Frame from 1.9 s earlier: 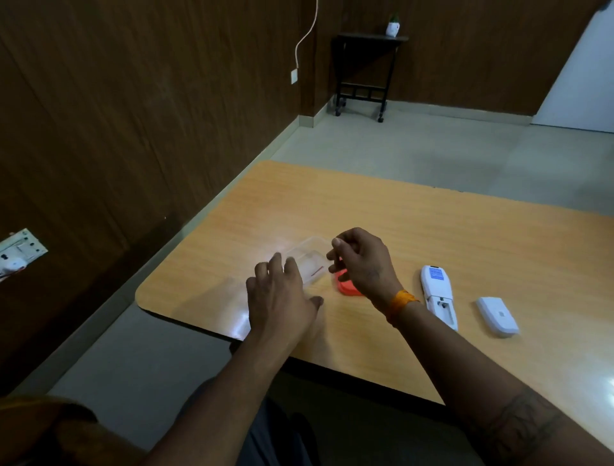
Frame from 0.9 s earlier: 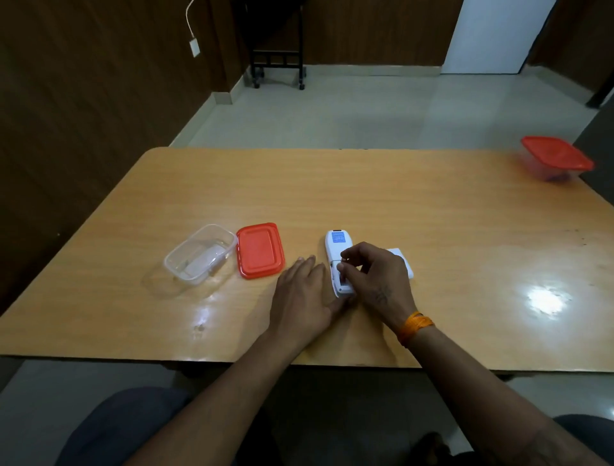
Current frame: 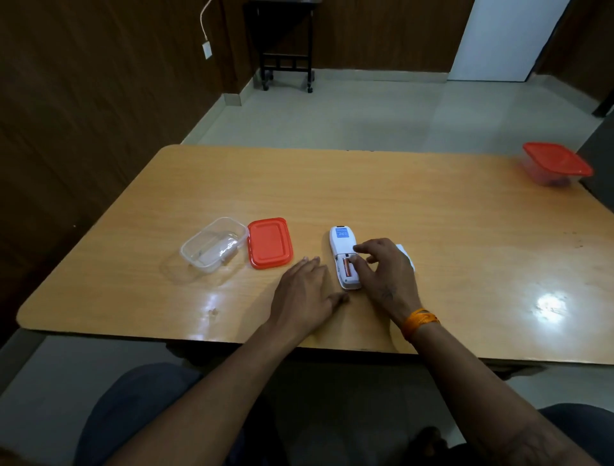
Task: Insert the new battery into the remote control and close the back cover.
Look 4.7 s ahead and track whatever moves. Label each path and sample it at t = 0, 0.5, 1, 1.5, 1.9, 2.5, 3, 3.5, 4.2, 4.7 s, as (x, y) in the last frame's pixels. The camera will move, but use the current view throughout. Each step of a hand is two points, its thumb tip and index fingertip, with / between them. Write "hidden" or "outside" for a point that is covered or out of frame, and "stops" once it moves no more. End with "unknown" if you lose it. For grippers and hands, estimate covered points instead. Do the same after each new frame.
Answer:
white battery cover: (405, 254) (405, 254) (405, 254) (405, 254) (405, 254) (405, 254) (405, 254) (405, 254) (393, 254) (384, 257)
red battery: (228, 254) hidden hidden hidden (201, 234) (342, 251) (353, 264) stops
left hand: (348, 292)/(325, 261) (254, 318)/(246, 276) (230, 309)/(224, 271) (230, 307)/(226, 270) (233, 307)/(227, 272) (320, 322)/(307, 276) (357, 291)/(335, 242) (359, 282)/(336, 243) (348, 294)/(336, 239) (345, 294)/(338, 236)
right hand: (354, 258)/(357, 249) (263, 247)/(260, 237) (227, 248)/(219, 244) (216, 250)/(215, 247) (204, 235)/(206, 233) (344, 246)/(346, 239) (356, 271)/(357, 267) (351, 268)/(354, 269) (381, 258)/(388, 258) (377, 262)/(388, 249)

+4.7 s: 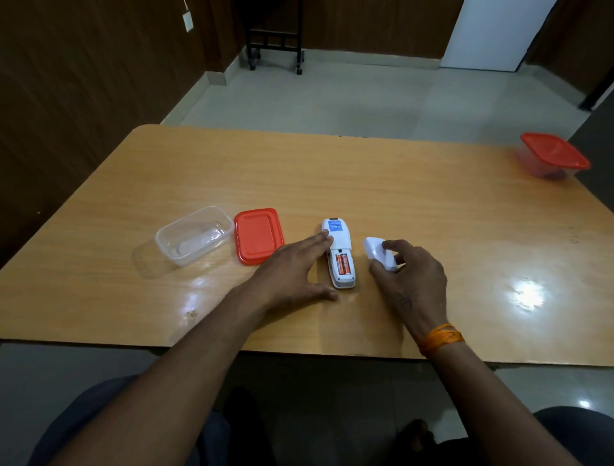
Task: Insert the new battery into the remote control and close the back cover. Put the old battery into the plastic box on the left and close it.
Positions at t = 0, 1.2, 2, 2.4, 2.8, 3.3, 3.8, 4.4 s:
white remote control: (339, 253) (338, 246) (362, 242) (368, 241) (363, 241) stops
white battery cover: (380, 253) (341, 261) hidden hidden hidden hidden hidden hidden
red plastic lid: (259, 235) (259, 235) (259, 235) (259, 235) (259, 235) (261, 236) (258, 211) (196, 218)
left hand: (338, 293)/(331, 230) (329, 288)/(330, 236) (338, 294)/(326, 242) (336, 295)/(326, 247) (304, 282)/(286, 233) (274, 266)/(257, 264) (221, 197)/(231, 217) (158, 214)/(158, 209)
right hand: (373, 259)/(385, 244) (332, 266)/(343, 262) (355, 258)/(384, 250) (362, 253)/(388, 257) (352, 241)/(364, 241) (274, 238)/(289, 247) (274, 219)/(279, 210) (228, 209)/(238, 205)

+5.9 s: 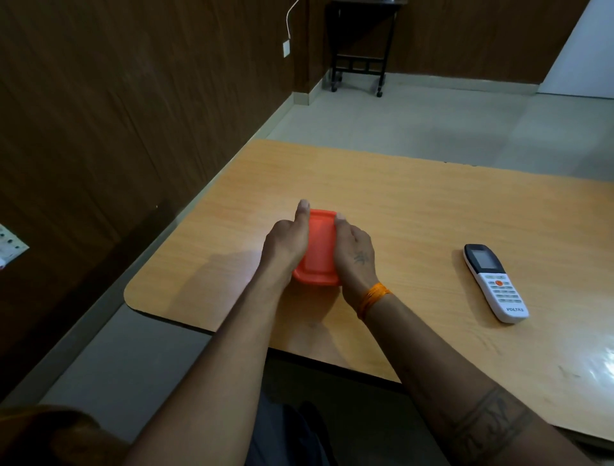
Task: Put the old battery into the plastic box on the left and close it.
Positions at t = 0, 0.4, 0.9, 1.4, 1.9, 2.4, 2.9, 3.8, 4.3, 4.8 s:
white remote control: (496, 282) (496, 282) (496, 282) (496, 282) (496, 282) (496, 282) (496, 282) (489, 271) (445, 229) (442, 225)
clear plastic box: (316, 261) (321, 258) (317, 262) (216, 282) (169, 278) (175, 273) stops
red plastic lid: (319, 247) (323, 244) (320, 246) (217, 266) (169, 260) (173, 256) stops
left hand: (304, 195)/(311, 238) (306, 193)/(313, 236) (305, 213)/(300, 242) (192, 255)/(193, 265) (131, 267)/(138, 256) (134, 230)/(136, 216) (360, 229)/(369, 232) (480, 277)/(479, 269) (431, 239)/(432, 228) (431, 231)/(431, 222)
right hand: (340, 211)/(327, 240) (344, 204)/(332, 241) (348, 218)/(344, 239) (236, 245)/(241, 268) (184, 263)/(183, 272) (209, 230)/(211, 253) (411, 226)/(395, 241) (502, 274)/(497, 273) (458, 234)/(452, 236) (457, 230)/(450, 229)

